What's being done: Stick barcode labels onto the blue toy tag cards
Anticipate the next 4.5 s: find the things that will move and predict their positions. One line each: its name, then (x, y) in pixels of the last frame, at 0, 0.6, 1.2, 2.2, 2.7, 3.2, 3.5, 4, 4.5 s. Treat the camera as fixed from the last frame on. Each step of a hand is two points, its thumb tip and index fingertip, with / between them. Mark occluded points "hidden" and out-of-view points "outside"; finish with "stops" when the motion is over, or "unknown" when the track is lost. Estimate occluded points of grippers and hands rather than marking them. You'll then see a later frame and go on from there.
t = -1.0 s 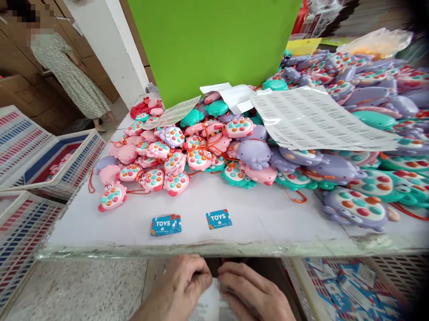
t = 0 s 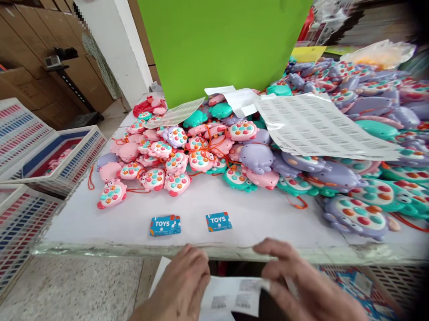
white barcode label sheet: (204, 296) (212, 272) (213, 272) (214, 274) (214, 275) (216, 276) (219, 275) (220, 277) (218, 281)
small barcode label: hidden (225, 219) (220, 224) (219, 226) (220, 226) (220, 226) (220, 225) (222, 227) (218, 224)
left hand: (207, 273)/(211, 286) (212, 264)/(219, 258) (203, 255)/(212, 263) (204, 258)/(212, 264) (204, 259)/(212, 263) (208, 258)/(213, 259) (216, 260)/(219, 255) (209, 262)/(215, 261) (208, 270)/(215, 264)

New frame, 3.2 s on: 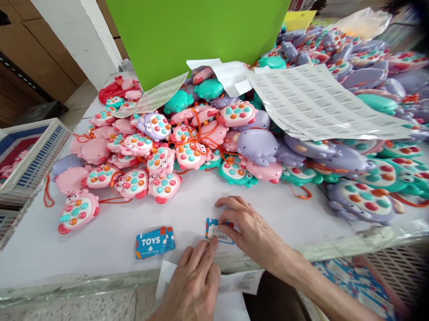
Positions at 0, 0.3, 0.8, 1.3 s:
left hand: (211, 278)/(216, 274) (221, 279)/(222, 268) (212, 278)/(219, 275) (211, 288)/(219, 279)
right hand: (222, 223)/(220, 231) (222, 223)/(220, 231) (217, 213)/(214, 194) (230, 240)/(220, 218)

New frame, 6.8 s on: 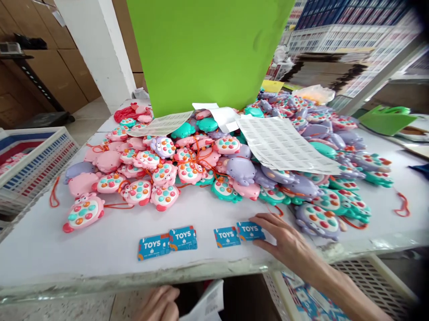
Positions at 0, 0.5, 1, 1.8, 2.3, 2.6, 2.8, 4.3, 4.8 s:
white barcode label sheet: hidden hidden (196, 306) (176, 312) hidden hidden hidden hidden outside
blue TOYS tag card: (182, 238) (182, 238) (182, 238) (150, 251) stops
blue TOYS tag card: (227, 236) (218, 239) (209, 241) (214, 243) (209, 246) (213, 238) (215, 235) (234, 239) (232, 240)
blue TOYS tag card: (250, 231) (248, 235) (248, 235) (248, 235) (248, 235) (248, 235) (243, 239) (259, 241) (259, 241)
right hand: (254, 234)/(246, 221) (235, 259)/(221, 236) (199, 247)/(190, 228) (160, 259)/(158, 248) (201, 249)/(190, 236) (196, 250)/(187, 238) (220, 242)/(212, 228) (240, 274)/(232, 239) (234, 306)/(234, 316)

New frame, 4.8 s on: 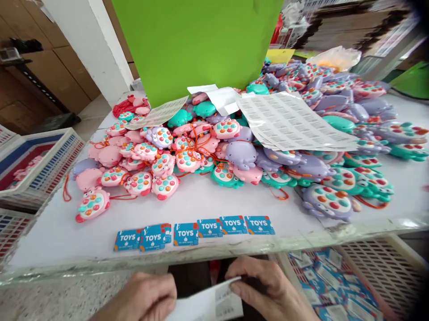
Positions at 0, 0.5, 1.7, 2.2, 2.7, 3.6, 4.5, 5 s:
white barcode label sheet: (201, 306) (202, 312) (215, 317) (215, 318) outside outside outside outside
left hand: (171, 298)/(162, 320) (208, 290)/(214, 308) (219, 300)/(223, 306) (218, 291)/(218, 308) (220, 301)/outside (226, 298)/(215, 317) (225, 311)/outside (221, 302)/(223, 320)
right hand: (230, 283)/(231, 292) (229, 291)/(221, 297) (235, 293)/(237, 308) (240, 304)/(229, 304) unknown

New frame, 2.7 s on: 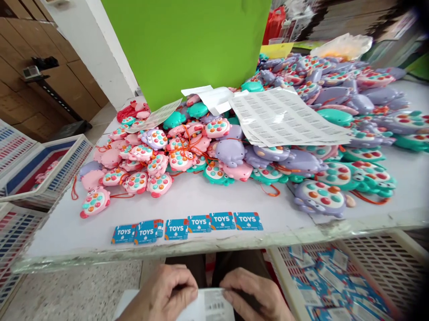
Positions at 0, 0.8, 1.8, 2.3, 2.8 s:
white barcode label sheet: (194, 308) (202, 308) outside (197, 316) (163, 311)
left hand: (198, 289)/(193, 312) (202, 287)/(193, 304) (203, 300)/(206, 314) (200, 291)/(202, 308) (215, 293)/(222, 302)

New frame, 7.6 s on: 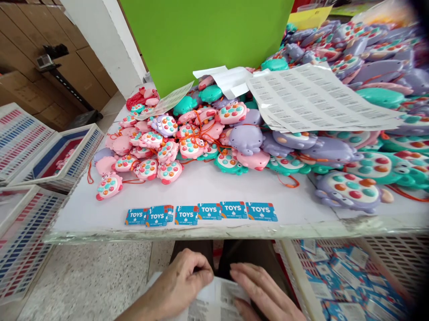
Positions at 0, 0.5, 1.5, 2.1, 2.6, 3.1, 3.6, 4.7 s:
white barcode label sheet: (202, 303) (205, 300) (206, 288) (214, 245) (212, 244) stops
left hand: (210, 273)/(213, 285) (207, 270)/(208, 280) (210, 263)/(211, 280) (249, 242)/(256, 257) (249, 241)/(256, 253) (249, 240)/(257, 253) (248, 240)/(256, 254) (246, 240)/(259, 250)

